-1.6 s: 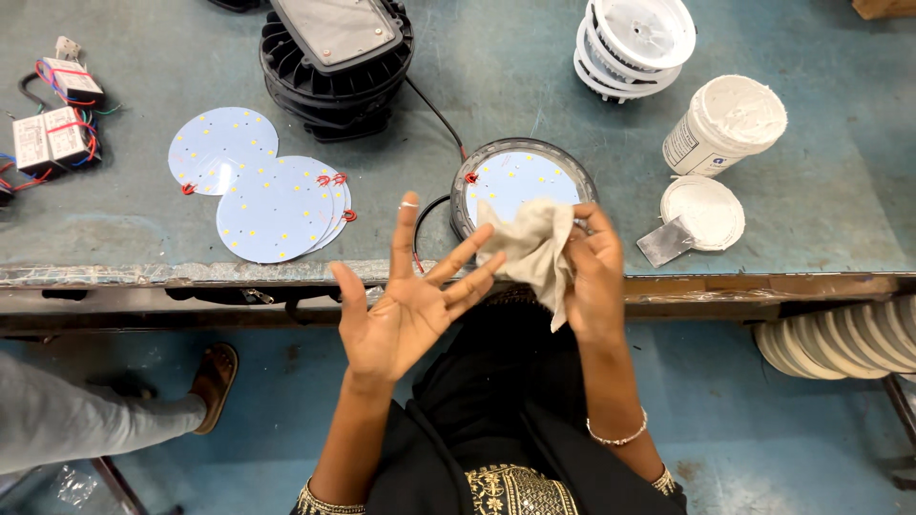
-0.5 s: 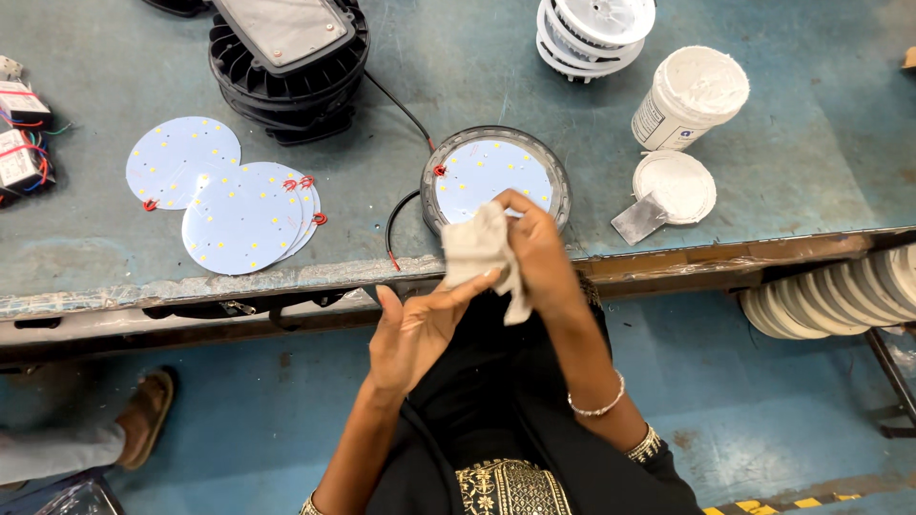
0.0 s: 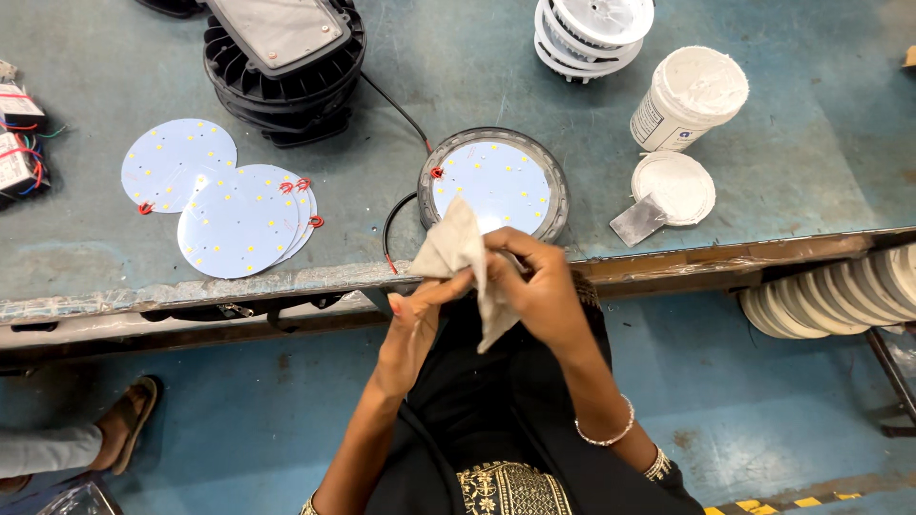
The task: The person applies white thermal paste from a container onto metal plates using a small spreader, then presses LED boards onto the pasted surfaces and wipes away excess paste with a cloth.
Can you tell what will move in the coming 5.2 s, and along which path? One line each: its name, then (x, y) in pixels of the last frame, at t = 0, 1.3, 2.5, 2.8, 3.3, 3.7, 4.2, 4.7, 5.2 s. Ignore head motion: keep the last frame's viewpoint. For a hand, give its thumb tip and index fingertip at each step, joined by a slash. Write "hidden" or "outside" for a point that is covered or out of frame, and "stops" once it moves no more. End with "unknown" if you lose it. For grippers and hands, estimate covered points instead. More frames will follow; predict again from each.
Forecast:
off-white wiping cloth: (464, 257) (478, 273) (362, 246) (368, 249) stops
small flat metal spreader: (637, 220) (637, 220) (630, 208) (633, 204) (614, 159) (537, 155) (535, 158) (509, 139) (497, 139)
left hand: (397, 299)/(474, 275) (495, 360)/(512, 293) (363, 217)/(363, 248) (379, 220)/(371, 246) (380, 225)/(375, 247) stops
right hand: (488, 251)/(481, 247) (479, 233)/(468, 235) (605, 220)/(649, 231) (613, 219)/(645, 228) (635, 182)/(637, 185) (566, 151)/(566, 147) (562, 154)/(564, 150) (538, 132)/(539, 131) (523, 131)/(525, 127)

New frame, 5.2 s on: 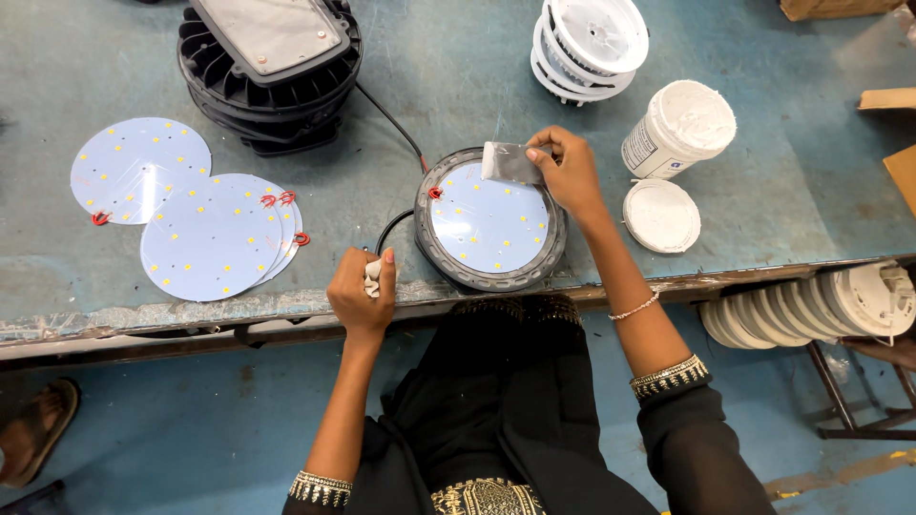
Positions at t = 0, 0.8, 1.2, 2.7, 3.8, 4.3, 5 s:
small flat metal spreader: (512, 163) (525, 191) (519, 198) (558, 208) (535, 234) (554, 203) (640, 177)
right hand: (530, 153)/(532, 150) (543, 179)/(544, 176) (536, 186)/(537, 182) (580, 200)/(578, 197) (559, 222)/(557, 220) (583, 200)/(580, 197) (718, 175)/(724, 152)

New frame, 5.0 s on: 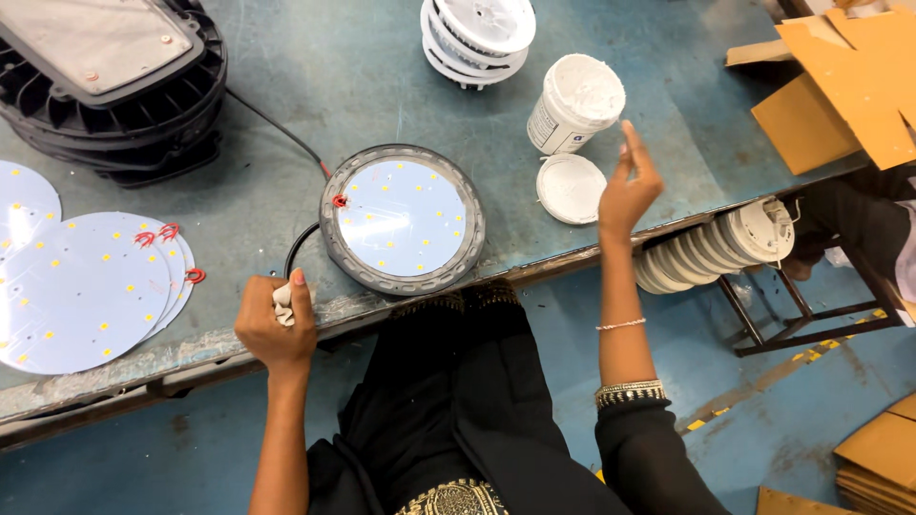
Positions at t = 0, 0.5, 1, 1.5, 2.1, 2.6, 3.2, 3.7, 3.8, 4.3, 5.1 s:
off-white wiping cloth: (283, 303) (283, 299) (302, 290) (352, 271) (413, 284) (427, 278) (333, 295) (351, 276) (361, 270) (146, 375) outside
small flat metal spreader: (550, 159) (604, 135) (492, 171) (507, 175) (505, 178) (504, 179) (503, 178) (502, 178) (504, 177) (517, 176) (513, 185)
round black housing with LED board: (402, 219) (402, 219) (402, 219) (405, 219) (411, 219) (408, 219) (406, 221) (403, 215) (409, 214) (221, 281) outside
left hand: (298, 269)/(290, 293) (298, 266)/(289, 291) (316, 265)/(310, 270) (362, 248)/(353, 262) (407, 291)/(396, 238) (421, 286)/(401, 236) (333, 275)/(315, 268) (355, 252)/(332, 238) (366, 255)/(348, 238) (106, 352)/(99, 322) outside
right hand: (625, 147)/(627, 124) (621, 169)/(613, 143) (506, 195)/(508, 177) (515, 195)/(514, 182) (514, 198)/(513, 184) (513, 197)/(511, 183) (512, 196)/(511, 181) (508, 198)/(510, 178) (508, 197)/(512, 175) (520, 199)/(525, 176) (520, 201)/(521, 182)

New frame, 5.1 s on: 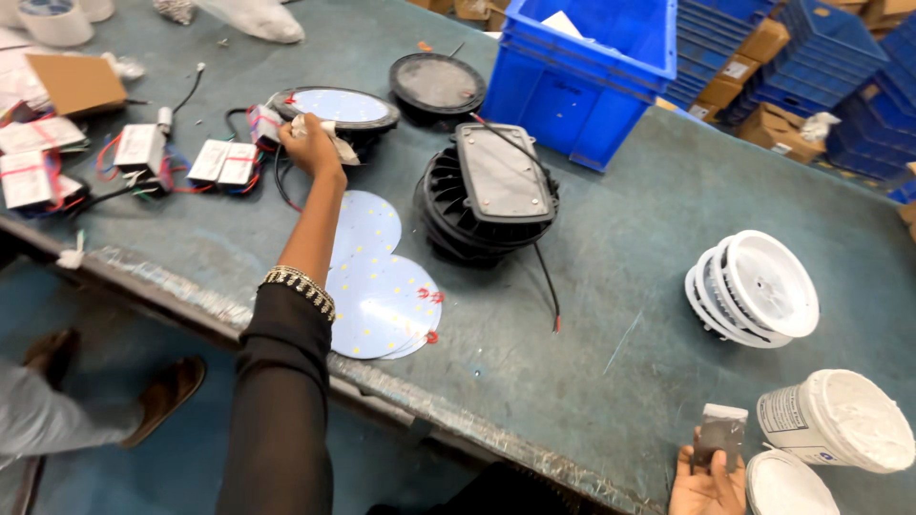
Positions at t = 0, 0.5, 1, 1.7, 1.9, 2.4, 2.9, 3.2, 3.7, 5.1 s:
off-white wiping cloth: (326, 139) (355, 132) (539, 254) (541, 295) stops
small flat metal spreader: (720, 435) (716, 423) (707, 427) (708, 433) (703, 432) (736, 444) (773, 494) (710, 435) (707, 426) (912, 409)
round black housing with LED board: (336, 110) (367, 111) stops
black finned housing with bare metal plate: (494, 183) (494, 183) (494, 183) (506, 183) (523, 154) (568, 199) (613, 415) (631, 436) (631, 425) (631, 421)
left hand: (312, 114)/(302, 118) (351, 110)/(336, 97) (567, 317)/(544, 255) (535, 209)/(527, 186) (534, 162)/(519, 154) (507, 170)/(501, 180) (544, 412)/(561, 416) (557, 390)/(543, 386) (598, 380)/(593, 368) (589, 365)/(582, 363)
right hand: (721, 456)/(729, 438) (717, 444)/(724, 427) (714, 448)/(722, 434) (720, 457)/(724, 441) (718, 458)/(720, 442) (747, 473)/(752, 458) outside/(792, 511) (727, 467)/(724, 450) (732, 456)/(731, 441) (908, 401)/outside

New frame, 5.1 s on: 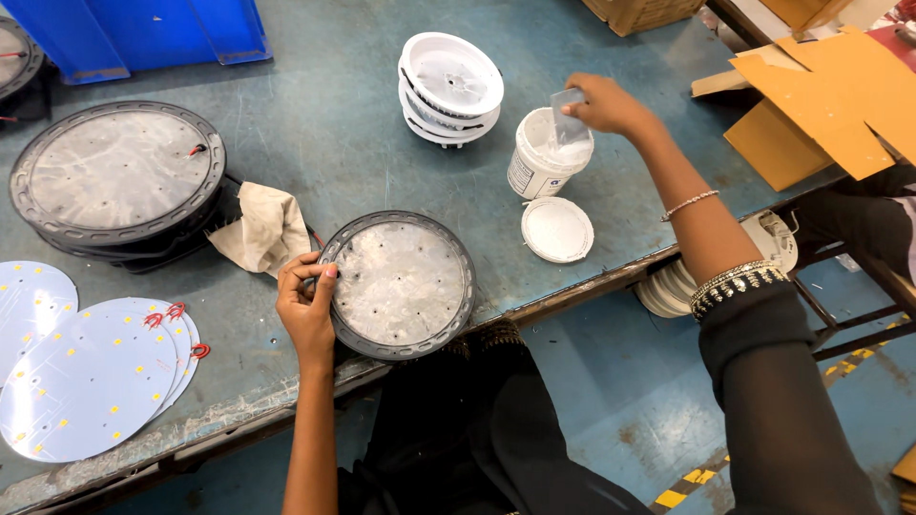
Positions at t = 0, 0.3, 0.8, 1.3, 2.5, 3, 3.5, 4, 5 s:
small flat metal spreader: (570, 117) (575, 127) (563, 127) (588, 145) (505, 155) (386, 282) (404, 303) (582, 119) (583, 124)
right hand: (564, 113)/(567, 98) (571, 115)/(571, 101) (562, 115)/(567, 109) (598, 130)/(608, 128) (512, 157)/(530, 137) (428, 305)/(389, 285) (441, 321)/(409, 310) (590, 118)/(588, 102) (597, 110)/(584, 98)

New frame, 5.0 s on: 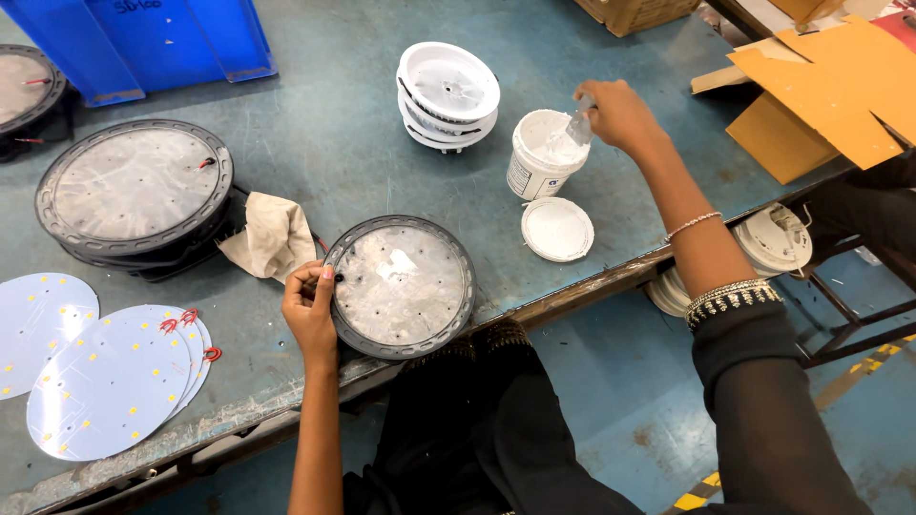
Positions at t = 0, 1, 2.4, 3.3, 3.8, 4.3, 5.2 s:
small flat metal spreader: (580, 123) (441, 235) (395, 282) (372, 250) (378, 313) (366, 298) (421, 278)
right hand: (592, 109)/(579, 98) (466, 248)/(458, 226) (409, 281)/(390, 280) (374, 265)/(385, 254) (388, 307)/(369, 304) (383, 297)/(359, 296) (440, 276)/(416, 268)

